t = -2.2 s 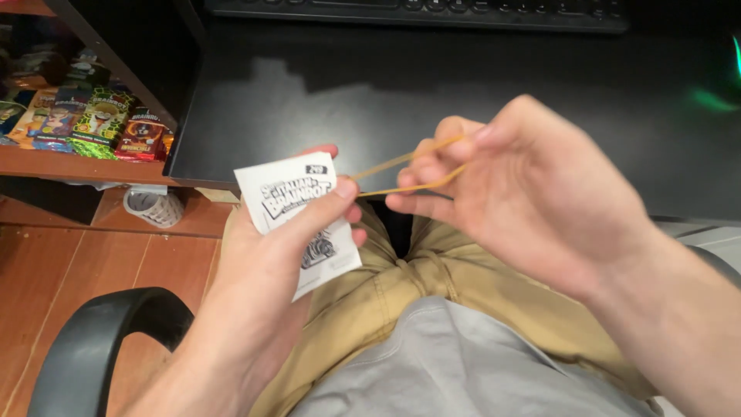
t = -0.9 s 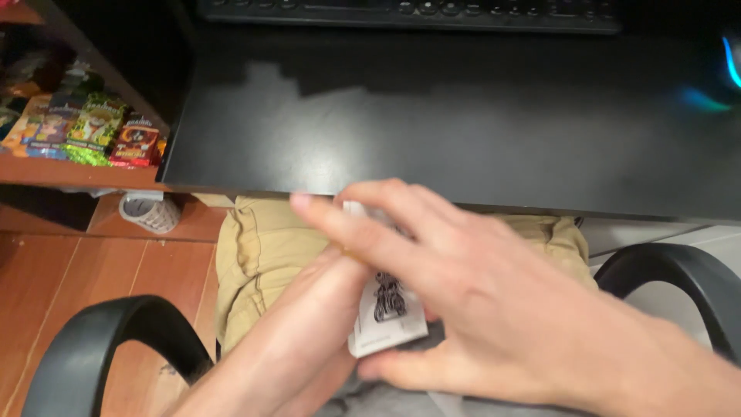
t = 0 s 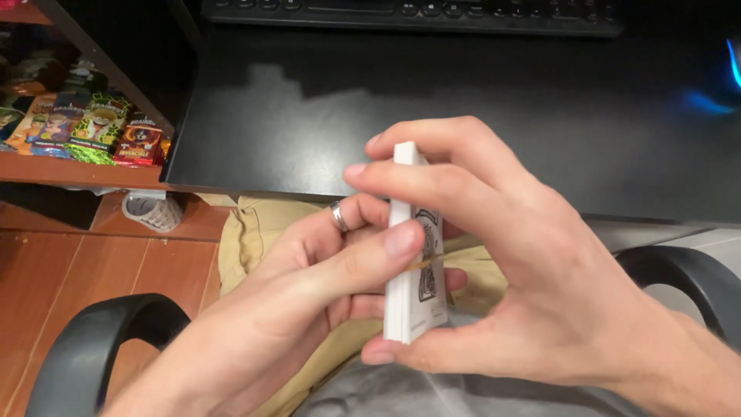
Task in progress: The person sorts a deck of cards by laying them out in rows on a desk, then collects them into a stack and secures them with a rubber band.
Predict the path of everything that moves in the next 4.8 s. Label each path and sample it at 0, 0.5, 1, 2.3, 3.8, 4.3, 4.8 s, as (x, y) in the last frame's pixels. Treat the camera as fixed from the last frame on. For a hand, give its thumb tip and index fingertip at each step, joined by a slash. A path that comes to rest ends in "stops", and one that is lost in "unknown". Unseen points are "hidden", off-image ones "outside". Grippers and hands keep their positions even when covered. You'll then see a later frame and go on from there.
stack of white sticker cards: (415, 243) (415, 246) (410, 257) (400, 177) (475, 155) hidden hidden
yellow rubber band: (421, 263) (415, 270) (418, 249) (526, 142) (472, 163) hidden hidden
left hand: (403, 229)/(427, 220) (412, 231)/(429, 234) (410, 225)/(434, 233) (445, 215)/(385, 176) (408, 181)/(416, 192) (416, 211)/(426, 223) (418, 216)/(428, 227)
right hand: (369, 352)/(356, 178) (377, 351)/(350, 196) (373, 357)/(347, 148) (727, 76)/(472, 90) (482, 239)/(481, 62) unknown

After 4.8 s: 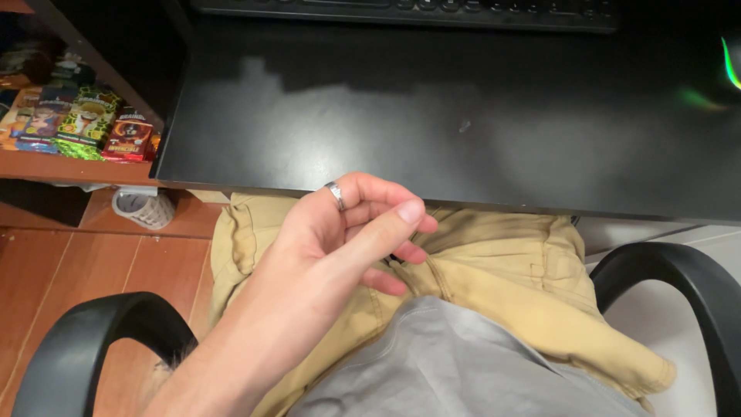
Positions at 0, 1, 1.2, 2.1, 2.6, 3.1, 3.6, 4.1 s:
deck of white sticker cards: hidden hidden hidden (399, 190) (274, 157) (288, 152) (294, 176) (311, 166)
yellow rubber band: hidden hidden hidden (456, 149) (470, 45) hidden hidden hidden
white sticker card 233: hidden hidden hidden hidden (304, 157) (326, 138) (400, 118) (477, 148)
white sticker card 238: hidden hidden hidden hidden hidden hidden (315, 173) (355, 163)
left hand: (410, 208)/(420, 220) (402, 196)/(430, 224) (363, 148)/(463, 184) (414, 208)/(434, 136) (321, 136)/(332, 112) (331, 144)/(336, 119) (336, 163)/(351, 141) (364, 170)/(355, 144)

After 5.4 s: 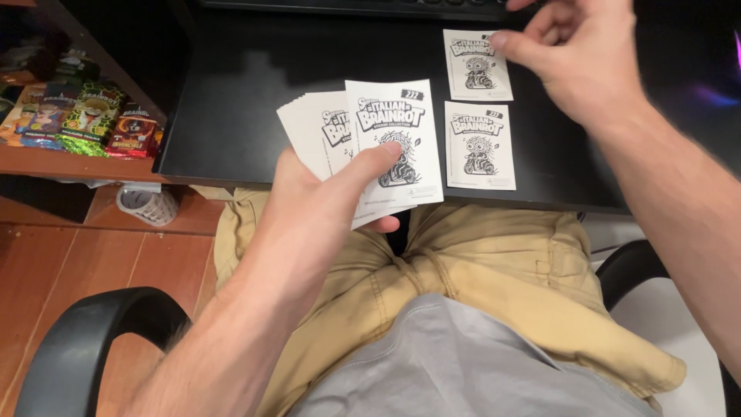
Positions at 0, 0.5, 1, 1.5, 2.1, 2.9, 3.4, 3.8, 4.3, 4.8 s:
deck of white sticker cards: (361, 153) (300, 162) (294, 143) (286, 135) (215, 132) (219, 142) (238, 118) (213, 117) (245, 119) (333, 147)
white sticker card 232: (394, 144) (430, 101) (404, 147) stops
white sticker card 237: hidden (322, 158) (339, 138) (397, 61) (395, 48) stops
white sticker card 230: hidden hidden hidden (316, 135) (370, 50) (230, 136) stops
white sticker card 236: hidden hidden hidden hidden (236, 134) (263, 122) (280, 114) (333, 40) (325, 38) (325, 38)
white sticker card 234: hidden hidden hidden hidden hidden hidden hidden (247, 113) (311, 123) (559, 136)
left hand: (398, 145)/(402, 133) (345, 145)/(351, 125) (350, 138)/(343, 115) (330, 131)/(326, 113) (263, 125)/(267, 95) (230, 163)/(229, 126) (300, 122)/(291, 91) (264, 112)/(257, 84) (312, 131)/(308, 93) (369, 140)/(374, 132)
right hand: (491, 37)/(517, 20) (431, 89)/(440, 65) (366, 112)/(389, 125) (405, 54)/(436, 63) (407, 35)/(439, 54) (431, 57)/(433, 55) (337, 93)/(342, 79) (342, 29)/(366, 49) (319, 74)/(349, 95) (565, 121)/(574, 91)

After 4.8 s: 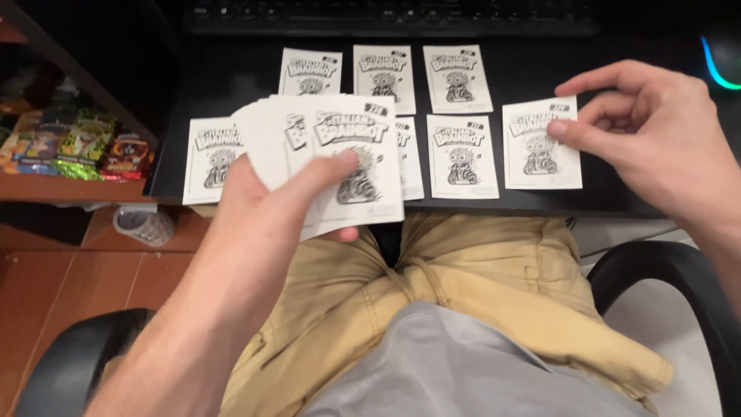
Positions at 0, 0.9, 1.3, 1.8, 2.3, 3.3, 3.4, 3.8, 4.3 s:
deck of white sticker cards: (321, 162) (349, 129) (344, 122) (351, 134) (337, 130) (194, 113) (162, 109) (152, 119) (184, 116)
white sticker card 238: (353, 160) (473, 62) (455, 73) stops
white sticker card 234: hidden (365, 131) (374, 120) (561, 119) (530, 154) stops
white sticker card 236: hidden hidden hidden (382, 132) (405, 126) (305, 80) (293, 74) stops
white sticker card 231: hidden hidden hidden hidden (345, 130) (317, 91) (345, 100) (302, 163) (301, 171)
white sticker card 235: hidden hidden hidden hidden hidden (208, 116) (176, 112) (177, 119) (247, 117)
left hand: (354, 155)/(361, 146) (398, 128)/(378, 106) (389, 119)/(376, 100) (386, 126)/(382, 116) (384, 121)/(383, 101) (239, 91)/(256, 76) (194, 93)/(224, 76) (209, 103)/(207, 87) (254, 110)/(246, 80)
right hand: (548, 127)/(555, 98) (476, 57)/(499, 12) (470, 13)/(492, 28) (556, 86)/(558, 63) (437, 107)/(453, 120) (333, 76)/(351, 72) (348, 89)/(350, 58) (308, 136)/(310, 108) (271, 98)/(292, 111)

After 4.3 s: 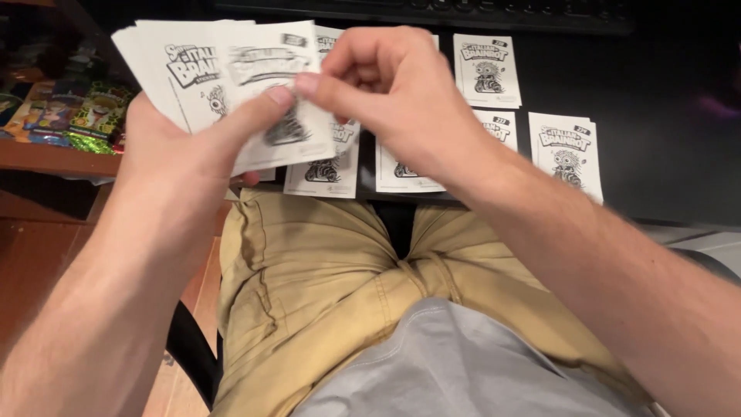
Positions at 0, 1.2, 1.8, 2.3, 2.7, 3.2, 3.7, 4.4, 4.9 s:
deck of white sticker cards: (208, 93) (214, 34) (377, 91) (370, 98) (343, 76) (164, 84) (172, 81) (163, 40) (243, 52)
white sticker card 235: (280, 95) (258, 46) stops
white sticker card 239: (214, 93) (235, 33) (514, 57) (561, 71) stops
white sticker card 231: hidden hidden (412, 95) (412, 102) (404, 85) (308, 137) (317, 153) stops
white sticker card 235: hidden hidden hidden hidden (330, 73) (209, 85) (281, 71) (255, 43) (247, 58)
white sticker card 239: hidden hidden hidden hidden hidden hidden (183, 79) (176, 37) (277, 52)
left hand: (280, 91)/(271, 60) (229, 6)/outside (419, 89)/(401, 77) (406, 87)/(390, 86) (390, 73)/(381, 57) (218, 69)/(219, 62) (250, 78)/(242, 60) (223, 42)/(173, 19) (286, 34)/(277, 18)
right hand: (297, 79)/(316, 94) (422, 58)/(429, 72) (522, 38)/(526, 49) (558, 56)/(598, 24) (488, 25)/(495, 34) (317, 114)/(318, 80) (305, 74)/(323, 87) (383, 44)/(380, 59) (383, 45)/(387, 54)

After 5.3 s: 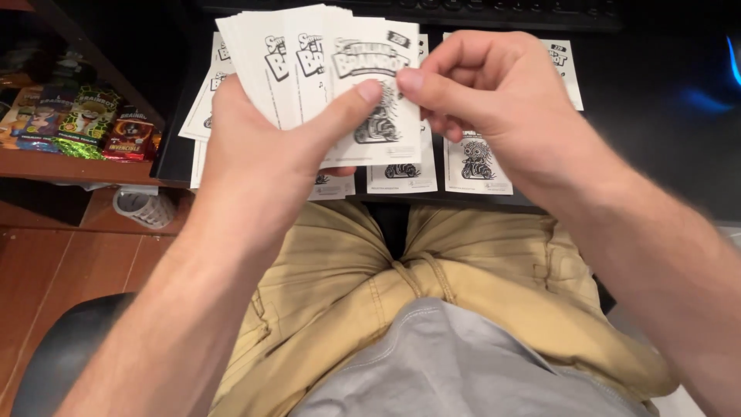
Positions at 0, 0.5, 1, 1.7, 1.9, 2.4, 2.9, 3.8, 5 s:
deck of white sticker cards: (307, 87) (208, 81) (218, 160) (235, 154) (235, 150) (221, 152) (202, 99) (188, 104) (397, 158)
white sticker card 235: (208, 90) (208, 90) (208, 90) (216, 89) (219, 88) (222, 84) hidden hidden (223, 69)
white sticker card 239: (373, 93) (572, 55) (543, 81) (543, 81) (543, 81) (543, 81) (543, 81) (543, 81) hidden
white sticker card 230: (318, 75) (228, 80) (245, 163) (216, 180) stops
white sticker card 236: hidden hidden hidden hidden hidden hidden (232, 98) (309, 68) (309, 68)
white sticker card 239: hidden hidden hidden hidden hidden hidden hidden (259, 99) (543, 64)
white sticker card: hidden hidden hidden hidden hidden hidden hidden (183, 102) (469, 162)
left hand: (375, 88)/(358, 62) (263, 79)/(284, 71) (221, 183)/(218, 147) (225, 184)/(245, 148) (228, 185)/(245, 143) (228, 191)/(230, 150) (251, 99)/(260, 77) (246, 102)/(238, 83) (440, 157)/(442, 145)
right hand: (399, 81)/(418, 95) (589, 43)/(614, 28) (409, 55)/(394, 51) (257, 100)/(264, 43) (271, 94)/(238, 56) (265, 90)/(239, 35) (262, 39)/(283, 51) (273, 47)/(309, 67) (491, 117)/(489, 125)

